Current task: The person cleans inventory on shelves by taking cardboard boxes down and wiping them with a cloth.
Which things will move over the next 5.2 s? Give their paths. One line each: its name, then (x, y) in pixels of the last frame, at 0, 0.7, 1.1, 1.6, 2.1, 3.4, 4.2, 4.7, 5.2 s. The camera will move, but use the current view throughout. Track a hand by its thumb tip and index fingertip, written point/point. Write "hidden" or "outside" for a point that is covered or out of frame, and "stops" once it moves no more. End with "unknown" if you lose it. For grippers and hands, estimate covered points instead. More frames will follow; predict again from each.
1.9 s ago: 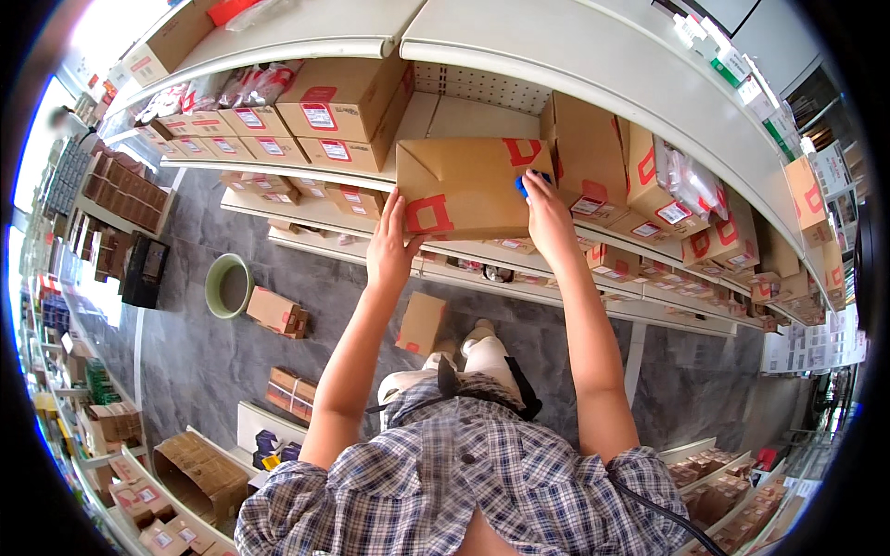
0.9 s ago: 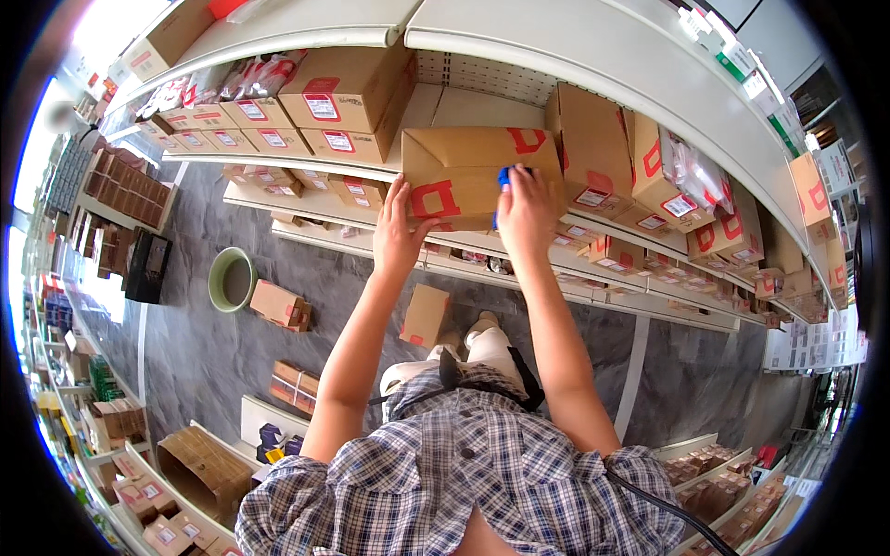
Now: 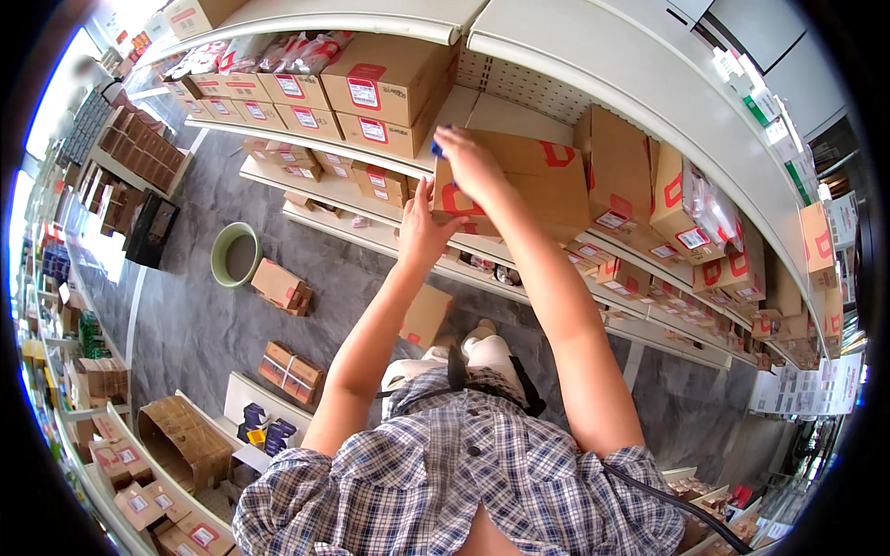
blue cloth: (438, 145) (567, 200) (578, 258) (562, 266) (560, 240) (494, 342) (490, 320) (468, 312) (499, 344)
cardboard box with red logos: (510, 183) (503, 184) (508, 184) (507, 180) (494, 178) (455, 360) (472, 339) (453, 330) (468, 327)
left hand: (465, 220)/(423, 177) (459, 217)/(422, 176) (457, 213)/(425, 177) (435, 229)/(420, 182) (420, 185)/(402, 154) (423, 379)/(409, 375) (457, 357)/(448, 360) (446, 350)/(436, 354) (461, 332)/(458, 324)
right hand: (448, 153)/(435, 136) (574, 208)/(574, 188) (588, 247)/(596, 232) (562, 254)/(573, 220) (565, 235)/(574, 193) (483, 327)/(482, 312) (480, 313)/(479, 302) (461, 305)/(461, 296) (493, 332)/(489, 331)

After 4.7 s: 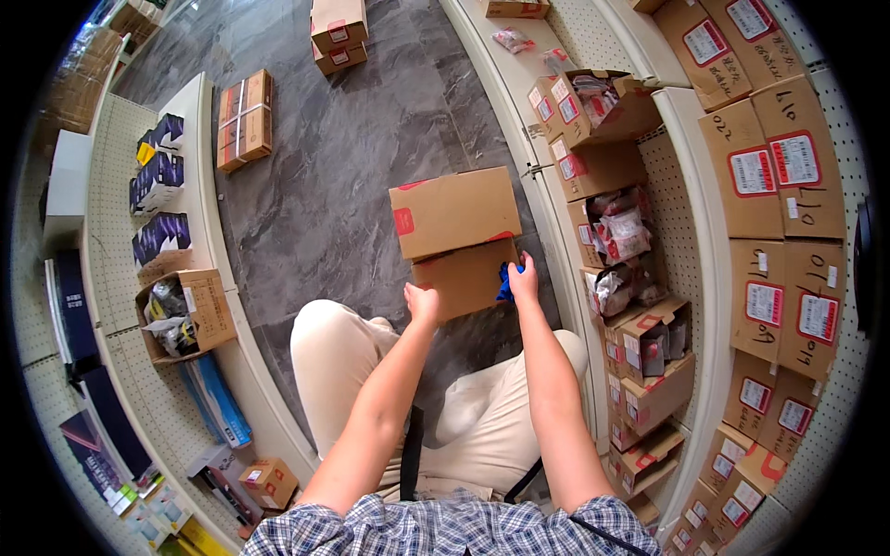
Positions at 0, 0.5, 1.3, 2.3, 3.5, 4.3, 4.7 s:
blue cloth: (508, 281) (545, 417) hidden hidden hidden hidden hidden
cardboard box with red logos: (466, 278) (519, 308) stops
left hand: (428, 290)/(412, 279) (520, 309)/(534, 281) unknown
right hand: (511, 262)/(523, 252) (570, 385)/(561, 371) unknown

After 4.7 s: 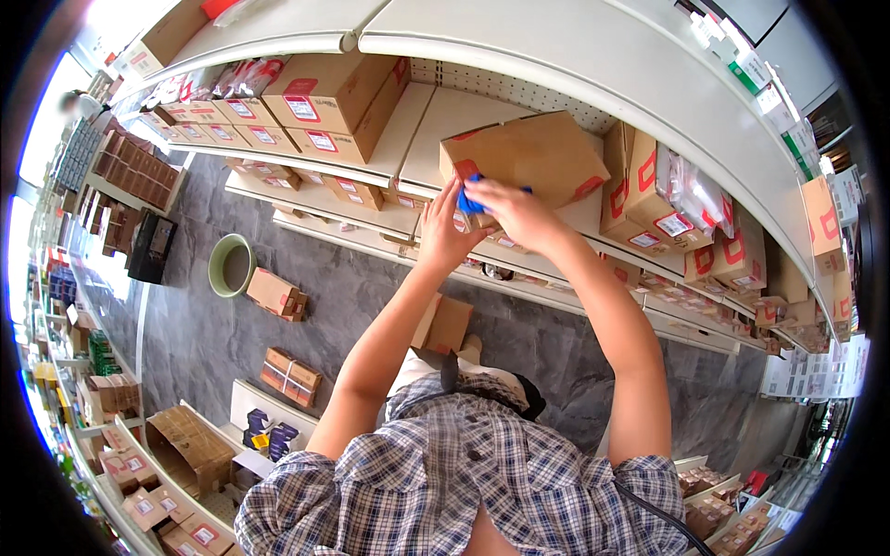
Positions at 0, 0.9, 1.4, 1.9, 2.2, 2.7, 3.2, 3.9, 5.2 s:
blue cloth: (473, 197) (556, 164) (530, 177) (507, 184) (514, 167) (510, 143) (493, 136) (496, 130) (561, 171)
left hand: (490, 232)/(457, 178) (489, 234)/(455, 175) (484, 230)/(456, 169) (482, 227)/(454, 168) (493, 231)/(465, 169) (490, 228)/(464, 174) (490, 229)/(468, 176) (485, 229)/(465, 176) (456, 205)/(455, 150)
right hand: (488, 205)/(469, 188) (546, 176)/(549, 163) (529, 188)/(527, 174) (515, 193)/(515, 177) (524, 175)/(522, 158) (522, 154)/(513, 142) (503, 144)/(494, 128) (506, 137)/(495, 120) (578, 183)/(567, 163)

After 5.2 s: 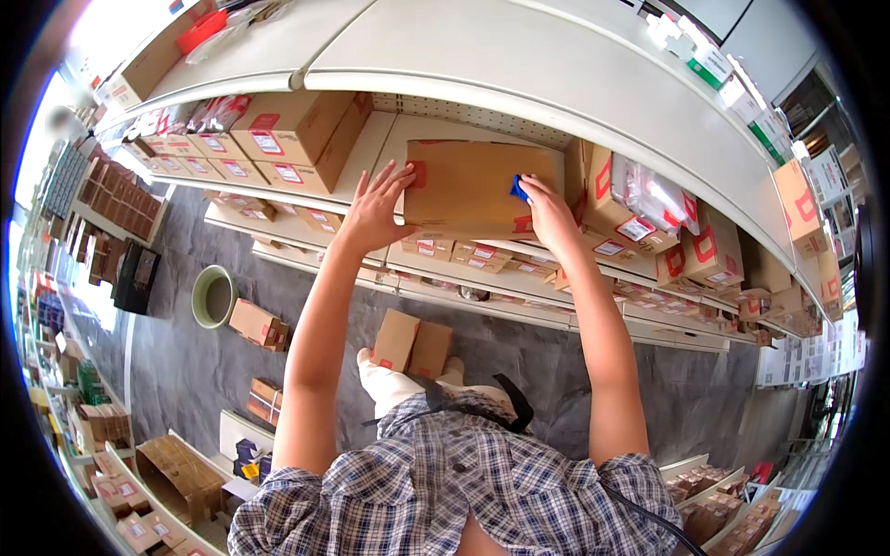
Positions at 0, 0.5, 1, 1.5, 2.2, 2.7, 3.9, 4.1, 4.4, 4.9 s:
blue cloth: (520, 189) (537, 210) (538, 236) (530, 262) (546, 256) (500, 206) (401, 182) (478, 200) (454, 182) (561, 211)
cardboard box with red logos: (478, 188) (481, 190) (485, 192) (484, 188) (487, 195) (484, 195) (486, 192) (490, 196) (487, 196) (500, 197)
left hand: (418, 230)/(413, 176) (450, 226)/(453, 194) (453, 224)/(453, 193) (422, 255)/(401, 217) (420, 224)/(398, 157) (416, 220)/(408, 140) (414, 210)/(412, 145) (419, 216)/(416, 148) (414, 220)/(412, 147) (433, 212)/(461, 155)
right hand: (538, 199)/(526, 180) (548, 217)/(539, 196) (552, 239)/(548, 222) (535, 248)/(553, 226) (564, 242)/(577, 221) (506, 223)/(516, 204) (400, 213)/(395, 188) (475, 222)/(480, 196) (449, 212)/(450, 185) (546, 226)/(560, 206)

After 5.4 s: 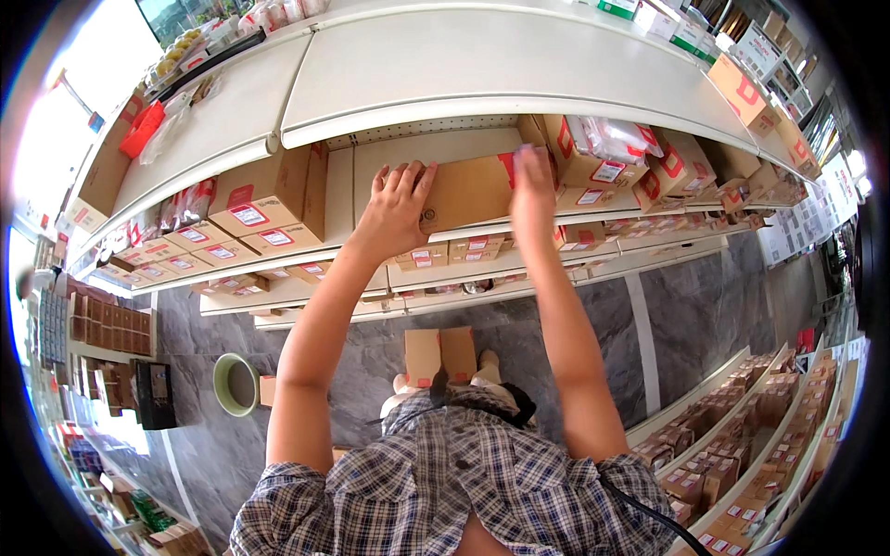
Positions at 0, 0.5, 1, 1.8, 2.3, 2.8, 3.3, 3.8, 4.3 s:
blue cloth: (523, 153) (531, 150) (526, 240) (518, 261) (542, 260) (450, 199) (503, 211) (515, 235) (501, 241)
cardboard box with red logos: (476, 192) (474, 189) (460, 189) (441, 210) (456, 210) (465, 204) (459, 204) (468, 202) (458, 201)
left hand: (420, 223)/(432, 165) (425, 222)/(433, 164) (404, 217)/(415, 164) (486, 266)/(522, 258) (439, 269)/(454, 252) (437, 238)/(413, 187) (435, 244)/(418, 189) (431, 239)/(417, 187) (431, 240)/(400, 183)
right hand: (513, 182)/(511, 158) (536, 166)/(533, 141) (535, 220)/(534, 200) (516, 245)/(523, 223) (539, 237)/(520, 207) (468, 233)/(464, 198) (497, 212)/(507, 180) (515, 226)/(526, 196) (505, 229)/(510, 200)

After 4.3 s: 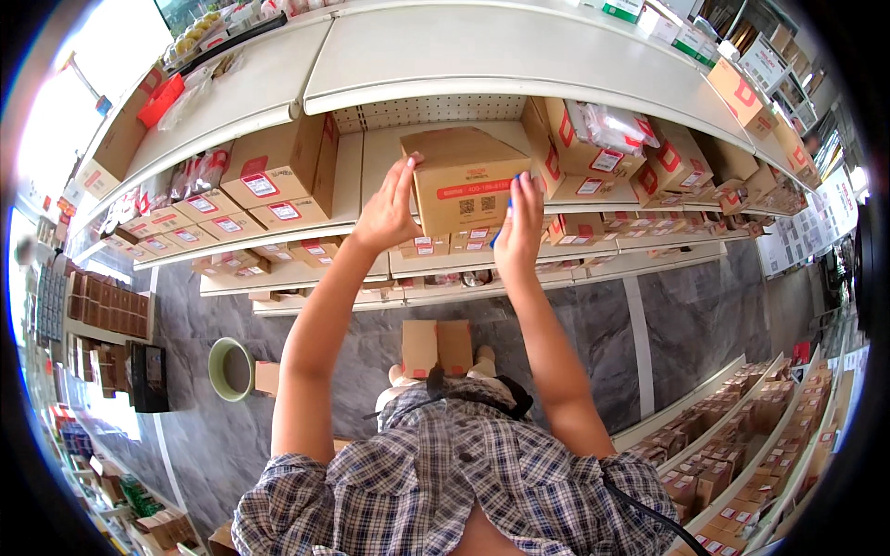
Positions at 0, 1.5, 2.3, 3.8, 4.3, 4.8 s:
blue cloth: (505, 218) (498, 191) (534, 225) (446, 149) (400, 155) (395, 162)
cardboard box with red logos: (466, 178) (421, 174) (464, 173) (471, 179) stops
left hand: (437, 216)/(412, 157) (410, 233)/(366, 204) (409, 235)/(379, 181) (419, 221)/(386, 162) (416, 219)/(390, 165) (411, 216)/(392, 163)
right hand: (509, 208)/(514, 179) (491, 154)/(498, 155) (525, 192)/(544, 170) (451, 159)/(450, 144) (400, 179)/(401, 158) (390, 196)/(392, 169)

